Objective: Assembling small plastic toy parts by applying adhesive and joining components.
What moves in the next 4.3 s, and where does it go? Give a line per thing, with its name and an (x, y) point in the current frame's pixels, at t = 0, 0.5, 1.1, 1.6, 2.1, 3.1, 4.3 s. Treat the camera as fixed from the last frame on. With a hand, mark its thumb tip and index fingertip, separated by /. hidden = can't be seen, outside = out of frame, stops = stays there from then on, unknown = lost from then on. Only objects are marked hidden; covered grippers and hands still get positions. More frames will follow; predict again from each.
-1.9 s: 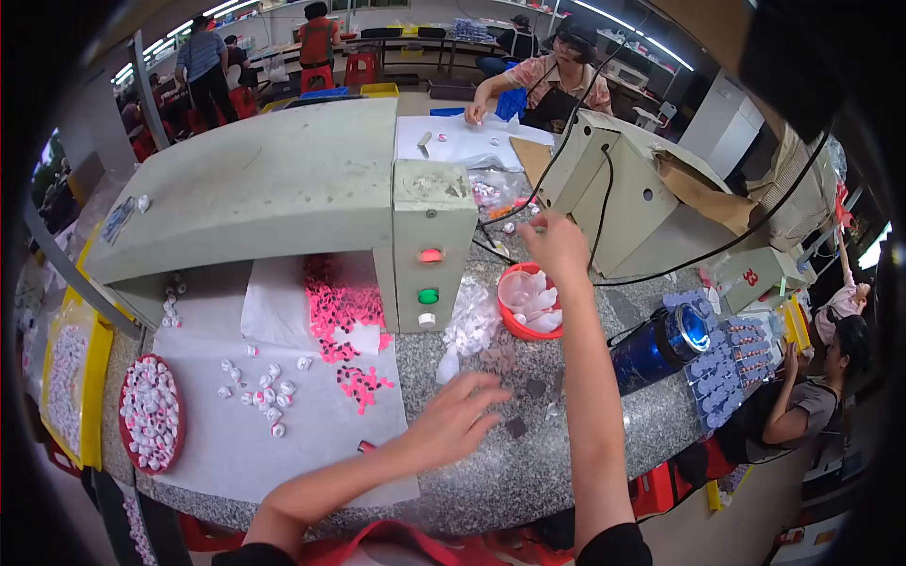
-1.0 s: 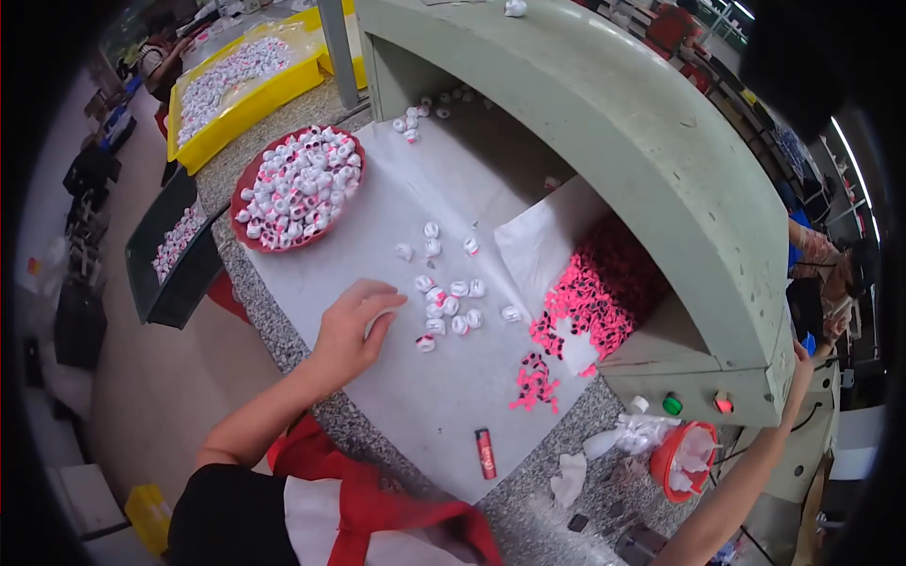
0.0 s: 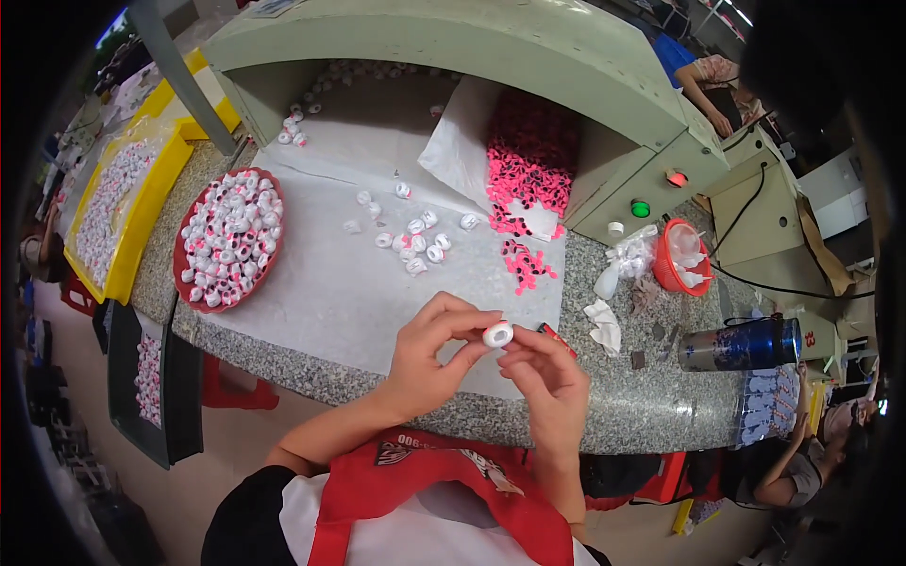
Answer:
small translucent glue bottle: (606, 282) (606, 282) (606, 282) (606, 282) (611, 280) (528, 328) (588, 356)
crumpled white tissue: (603, 325) (603, 325) (603, 325) (603, 325) (593, 312) (547, 332) (616, 303)
white toy head with pink sunglasses: (498, 335) (517, 335) (511, 338) (501, 335) (277, 229) hidden hidden
left hand: (486, 347)/(495, 313) (500, 340)/(507, 319) (497, 351)/(510, 329) (497, 353)/(509, 327) (290, 237)/(281, 216) (542, 306)/(552, 298) (627, 325)/(630, 330)
right hand: (513, 362)/(518, 337) (511, 350)/(530, 329) (511, 350)/(522, 325) (511, 340)/(510, 330) (600, 294)/(611, 297) (568, 368)/(579, 358) (656, 302)/(656, 289)

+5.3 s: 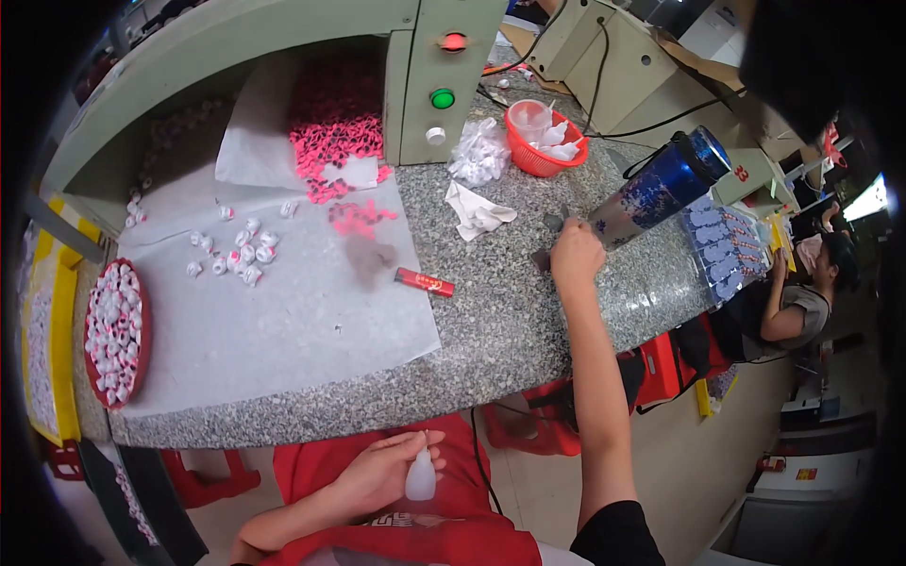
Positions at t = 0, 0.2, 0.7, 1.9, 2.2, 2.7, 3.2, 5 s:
thin metal blade: (565, 215) (570, 233) (422, 429) (415, 423) (412, 420) (412, 418) (412, 414) hidden
left hand: (418, 435)/(438, 438) (408, 434)/(424, 435) (421, 423)/(430, 427) (429, 422)/(435, 428) (430, 422)/(435, 429) (432, 422)/(437, 426) (427, 424)/(436, 428) (434, 256)/(406, 218)
right hand: (564, 240)/(567, 236) (576, 244)/(579, 236) (464, 421)/(452, 414) (459, 412)/(446, 409) (459, 412)/(443, 407) (456, 410)/(442, 407) (457, 414)/(445, 409) (684, 561)/(674, 554)

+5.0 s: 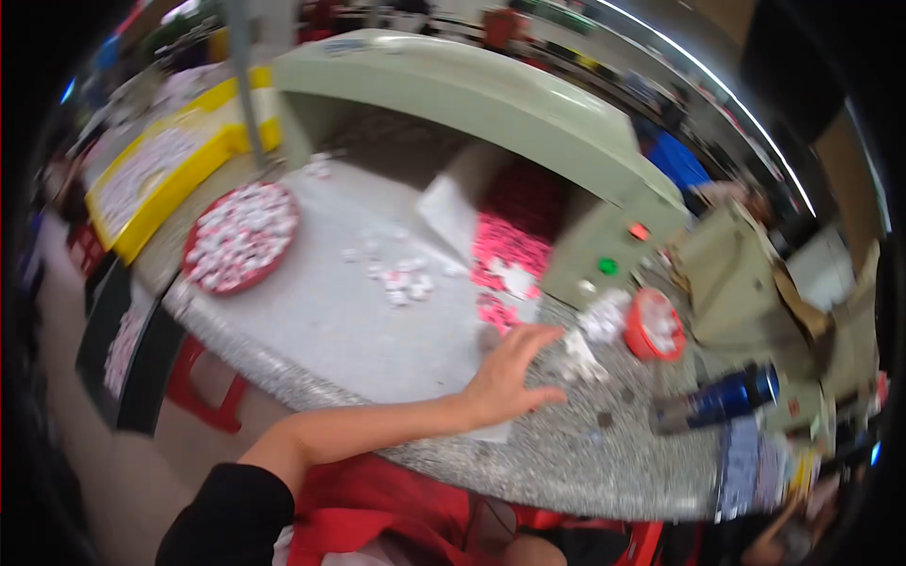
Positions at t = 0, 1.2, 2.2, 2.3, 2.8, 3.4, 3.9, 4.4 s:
left hand: (555, 382)/(555, 346) (296, 543)/(286, 531) (386, 273)/(386, 243) (387, 288)/(387, 259) (370, 305)/(377, 277) (487, 295)/(507, 280) (487, 296)/(505, 291) (495, 286)/(504, 285)
right hand: outside (416, 169)/(320, 247) unknown

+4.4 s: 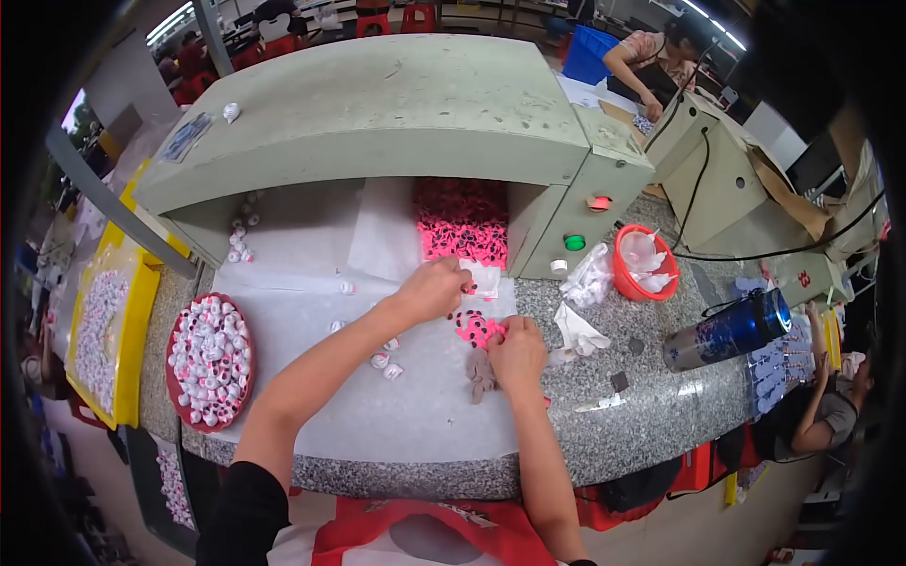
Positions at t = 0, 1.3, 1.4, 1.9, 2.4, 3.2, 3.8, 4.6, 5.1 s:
brown rag: (480, 375) (509, 404) (508, 403) (513, 417) (505, 398) (493, 393) stops
white paper sheet holding pink parts: (439, 231) (439, 231) (439, 231) (439, 231) (439, 231) (439, 231) (444, 232) (432, 210) (446, 233)
handful of pink toy sunglasses: hidden hidden hidden hidden hidden (459, 394) (447, 376) stops
left hand: (453, 291)/(462, 285) (509, 364)/(500, 347) (508, 348)/(493, 338) (500, 172)/(493, 163) (473, 166)/(467, 159) (488, 355)/(477, 345) (448, 302)/(457, 286) (473, 241)/(472, 234) (414, 202)/(409, 202)
right hand: (500, 335)/(507, 327) (500, 401)/(514, 385) (500, 401)/(513, 386) (504, 409)/(510, 394) (502, 396)/(511, 380) (498, 308)/(505, 301) (475, 302)/(477, 292) (484, 236)/(488, 231) (437, 316)/(434, 303)

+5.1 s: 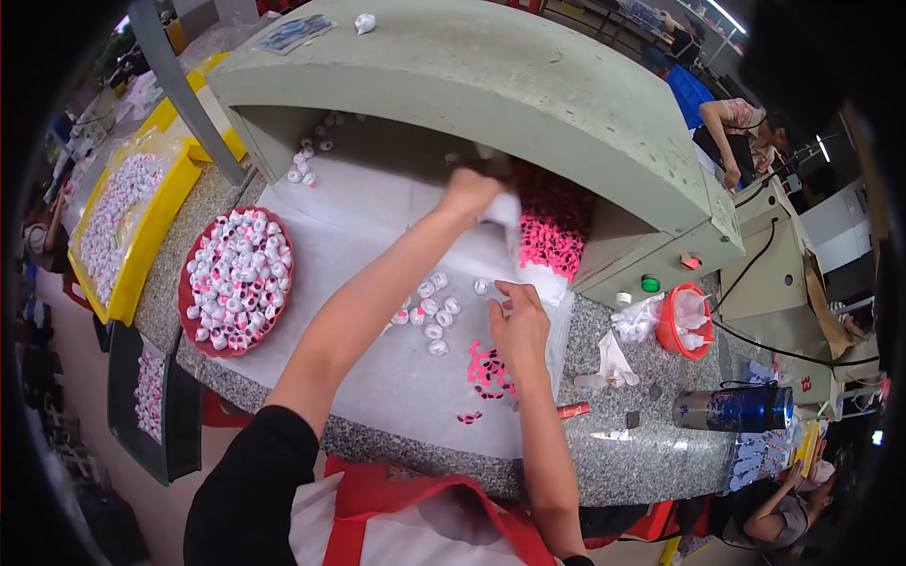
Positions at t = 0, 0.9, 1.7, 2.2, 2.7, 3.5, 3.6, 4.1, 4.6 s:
small translucent glue bottle: (587, 381) (587, 381) (534, 452) (520, 458) (512, 460) (527, 463) (529, 463) (529, 465) (553, 398)
white toy head with pink bow: (437, 348) (483, 402) (484, 370) stops
left hand: (512, 184)/(503, 182) (479, 418)/(486, 405) (478, 385)/(480, 347) (478, 389)/(477, 352) (475, 388)/(477, 355) (470, 393)/(476, 353) (471, 394)/(476, 354) (466, 390)/(473, 350) (471, 384)/(479, 353)
right hand: (499, 302)/(500, 288) (563, 407)/(578, 397) (528, 453)/(557, 425) (507, 451)/(536, 431) (498, 452)/(522, 434) (514, 453)/(536, 435) (514, 454)/(537, 436) (518, 457)/(538, 440) (551, 404)/(553, 384)

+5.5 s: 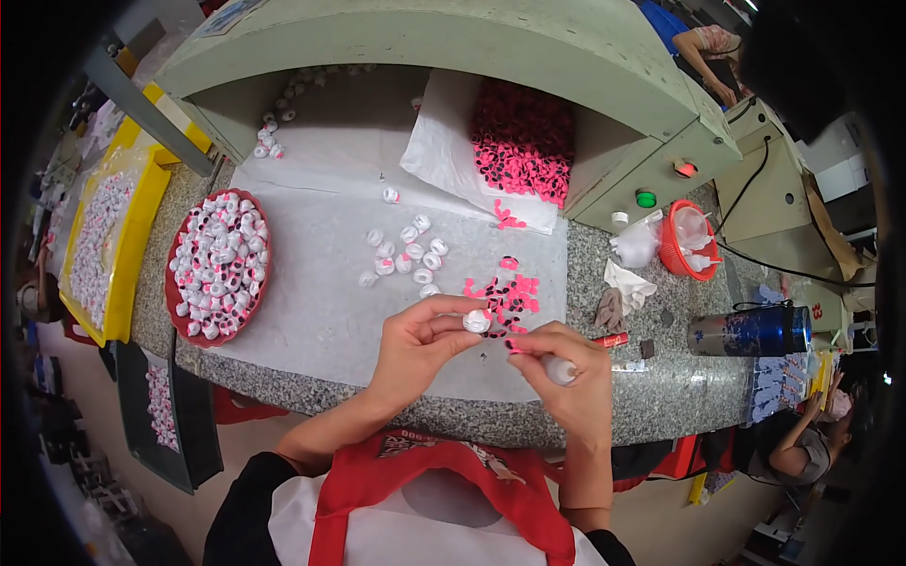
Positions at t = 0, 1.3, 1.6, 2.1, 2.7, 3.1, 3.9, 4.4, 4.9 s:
small translucent glue bottle: (561, 369) (546, 363) (538, 336) (550, 346) (536, 323) (465, 317) (526, 327) (540, 403) (536, 402)
white toy head with pink bow: (477, 321) (488, 337) (485, 306) (490, 338) (480, 306) (345, 280) hidden hidden hidden
white toy head with pink bow: (367, 279) (367, 279) (367, 279) (367, 279) (367, 279) (367, 279) (439, 295) (460, 315) (458, 318)
tiny pink toy sunglasses: (512, 345) (496, 342) (492, 303) (489, 329) (478, 296) hidden hidden hidden hidden
left hand: (471, 339)/(475, 305) (479, 347)/(492, 318) (472, 311)/(483, 289) (483, 352)/(489, 319) (469, 323)/(473, 296) (345, 296)/(341, 279) (415, 289)/(447, 273) (459, 336)/(460, 290) (459, 341)/(458, 297)
right hand: (516, 357)/(522, 348) (497, 352)/(505, 332) (493, 324)/(507, 302) (497, 348)/(505, 327) (486, 315)/(490, 295) (427, 312)/(431, 308) (514, 344)/(535, 309) (522, 397)/(545, 372) (517, 391)/(538, 367)

